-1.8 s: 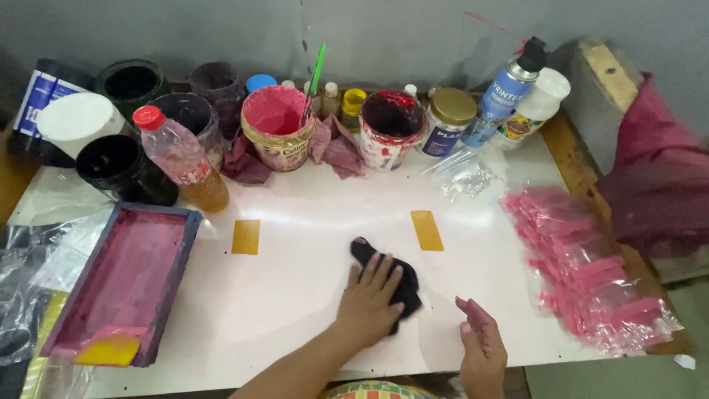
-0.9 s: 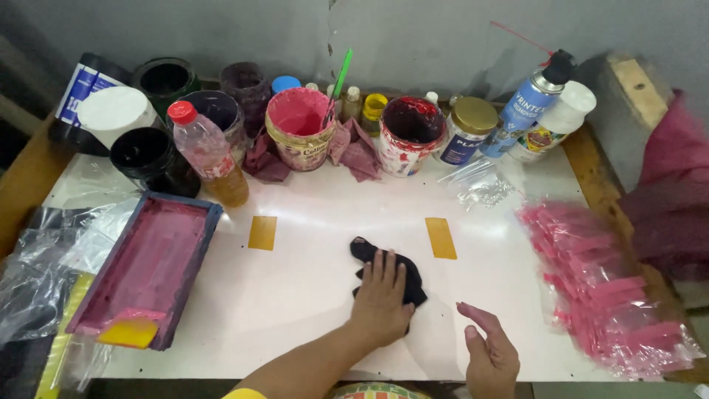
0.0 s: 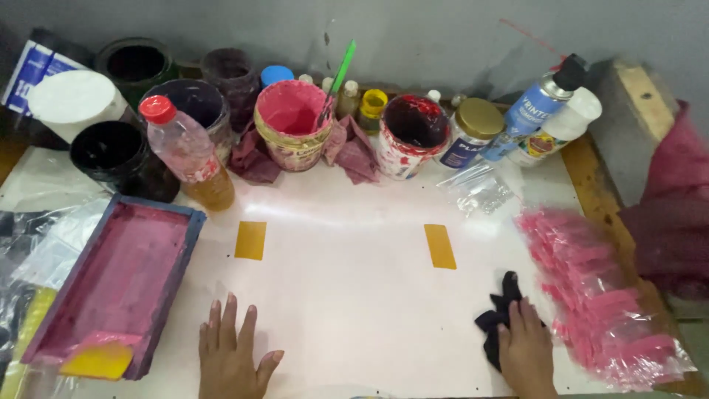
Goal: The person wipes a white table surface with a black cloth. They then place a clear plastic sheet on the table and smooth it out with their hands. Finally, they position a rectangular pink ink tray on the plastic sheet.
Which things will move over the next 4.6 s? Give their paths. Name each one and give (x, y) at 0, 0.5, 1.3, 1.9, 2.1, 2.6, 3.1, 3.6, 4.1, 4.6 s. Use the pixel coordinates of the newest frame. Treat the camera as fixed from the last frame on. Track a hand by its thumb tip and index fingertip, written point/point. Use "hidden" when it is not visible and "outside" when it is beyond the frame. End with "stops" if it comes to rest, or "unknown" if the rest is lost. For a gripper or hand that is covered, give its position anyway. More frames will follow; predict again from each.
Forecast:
black cloth: (507, 321) (355, 243) (504, 328) (413, 323) (500, 309) (470, 328) (385, 231) (380, 242) (306, 352) (468, 343)
left hand: (279, 351)/(252, 309) (270, 368)/(240, 318) (273, 369)/(241, 314) (269, 354)/(237, 312) (273, 353)/(245, 310) (277, 350)/(248, 310) (284, 351)/(252, 306) (274, 359)/(240, 310) (250, 376)/(214, 317) (272, 353)/(242, 310)
right hand: (503, 327)/(514, 304) (348, 259)/(343, 224) (495, 336)/(513, 302) (401, 343)/(407, 297) (489, 310)/(512, 286) (465, 339)/(475, 304) (370, 244)/(381, 208) (372, 256)/(382, 225) (312, 395)/(286, 354) (451, 362)/(464, 322)

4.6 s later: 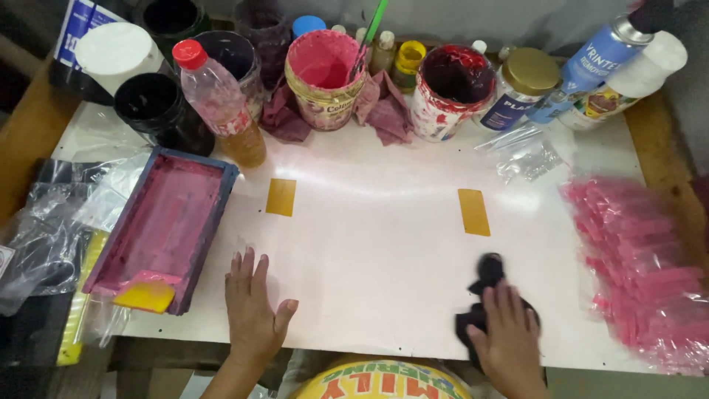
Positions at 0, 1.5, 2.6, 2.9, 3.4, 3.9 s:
black cloth: (491, 310) (394, 292) (391, 283) (402, 282) (431, 276) (386, 273)
left hand: (292, 300)/(265, 258) (403, 291)/(391, 255) (389, 271)/(374, 288) (387, 288)/(399, 267) (350, 287)/(353, 259) (377, 291)/(381, 266)
right hand: (471, 327)/(488, 289) (413, 278)/(416, 284) (398, 283)/(404, 288) (434, 266)/(424, 289) (453, 274)/(445, 254) (419, 291)/(409, 269)

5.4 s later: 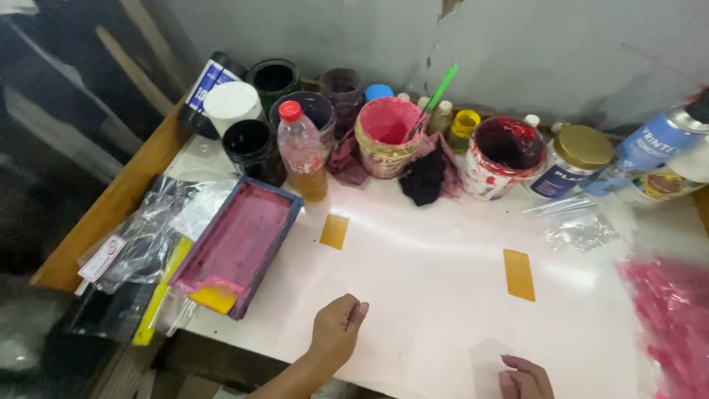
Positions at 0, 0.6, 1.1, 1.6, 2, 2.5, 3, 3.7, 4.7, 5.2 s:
clear plastic sheet: (576, 225) (576, 225) (576, 225) (576, 225) (573, 218) (571, 219) (573, 217) (570, 214) (574, 234) (423, 351)
left hand: (362, 305)/(353, 322) (357, 311)/(362, 316) (358, 311)/(358, 302) (380, 287)/(375, 274) (410, 245)/(404, 236) (411, 246)/(405, 239) (409, 248)/(404, 242) (409, 249)/(404, 243) (444, 285)/(419, 246) (434, 289)/(435, 311)
right hand: (507, 374)/(503, 382) (508, 373)/(511, 355) (524, 338)/(532, 318) (558, 262)/(570, 251) (557, 248)/(567, 232) (553, 247)/(556, 243) (592, 227)/(588, 226) (575, 182)/(575, 178) (608, 187)/(605, 178) (439, 339)/(429, 329)

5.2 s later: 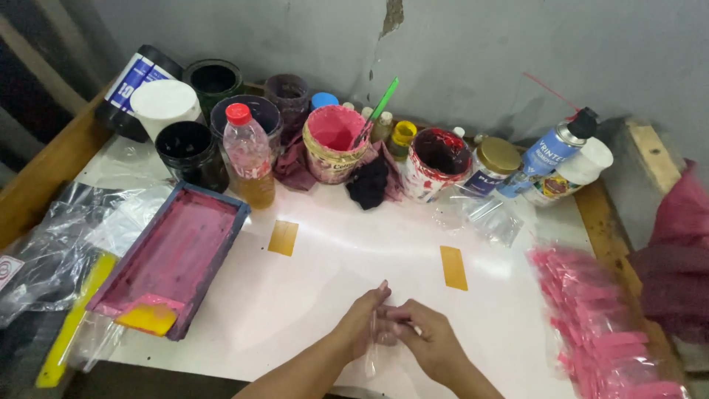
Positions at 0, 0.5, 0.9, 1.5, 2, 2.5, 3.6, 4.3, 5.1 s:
clear plastic sheet: (382, 338) (382, 340) (385, 351) (412, 334) (413, 317) (393, 302) (388, 303) (375, 277) (374, 269)
left hand: (388, 280)/(389, 302) (381, 298)/(382, 305) (370, 338)/(397, 321) (366, 346)/(372, 341) (340, 316)/(340, 312) (316, 293)/(319, 284) (307, 298)/(305, 301) (303, 256)/(299, 251) (302, 249)/(295, 242)
right hand: (395, 326)/(386, 318) (417, 334)/(415, 307) (404, 319)/(410, 281) (471, 279)/(468, 273) (495, 277)/(492, 271) (476, 291)/(474, 289) (466, 315)/(465, 311) (449, 282)/(458, 273) (447, 278)/(459, 273)

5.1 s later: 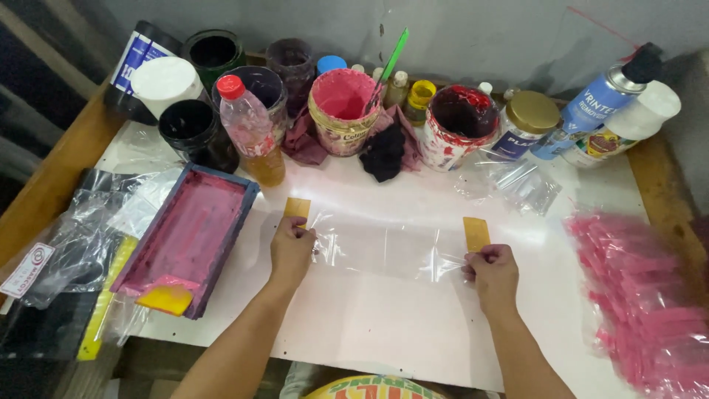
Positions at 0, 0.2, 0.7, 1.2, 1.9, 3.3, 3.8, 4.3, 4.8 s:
clear plastic sheet: (388, 250) (387, 246) (386, 241) (388, 248) (386, 244) (383, 238) (382, 237) (389, 259) (372, 251)
left hand: (311, 232)/(305, 224) (310, 228)/(302, 222) (307, 227)/(301, 220) (316, 254)/(309, 231) (320, 213)/(311, 203) (309, 212)/(307, 210) (307, 214)/(311, 209) (347, 259)/(350, 251) (364, 297)/(334, 242)
right hand: (469, 257)/(482, 251) (468, 252)/(479, 248) (468, 243)/(474, 243) (461, 290)/(465, 265) (448, 296)/(455, 266) (448, 293)/(455, 265) (447, 294)/(454, 267) (409, 276)/(422, 238) (375, 265)/(378, 268)

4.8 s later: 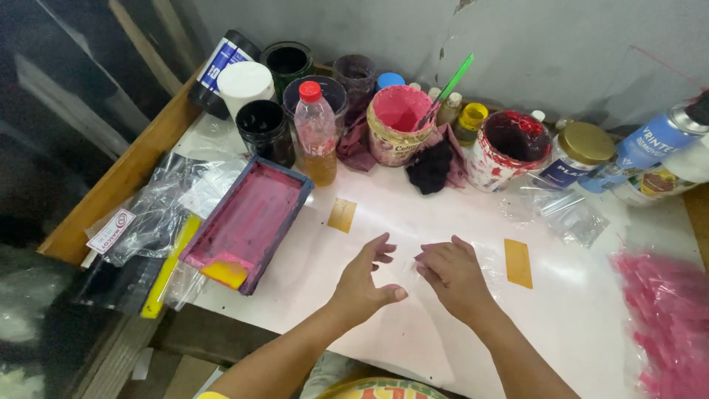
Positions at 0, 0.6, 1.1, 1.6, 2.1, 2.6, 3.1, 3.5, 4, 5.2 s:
clear plastic sheet: (417, 255) (414, 257) (415, 255) (414, 257) (419, 260) (420, 261) (419, 265) (408, 269) (423, 260) (428, 249)
left hand: (411, 292)/(384, 239) (387, 268)/(385, 268) (398, 276)/(393, 269) (389, 264)/(383, 267) (382, 244)/(365, 233) (410, 258)/(409, 251) (406, 250)/(404, 252) (370, 218)/(371, 221) (351, 215)/(353, 220) (360, 225)/(352, 222)
right hand: (418, 267)/(420, 271) (412, 269)/(415, 269) (414, 260)/(413, 261) (422, 255)/(420, 258) (426, 253)/(425, 256) (416, 260)/(415, 260) (436, 274)/(433, 267) (472, 292)/(466, 291) (503, 277)/(500, 274) (510, 270)/(528, 260)

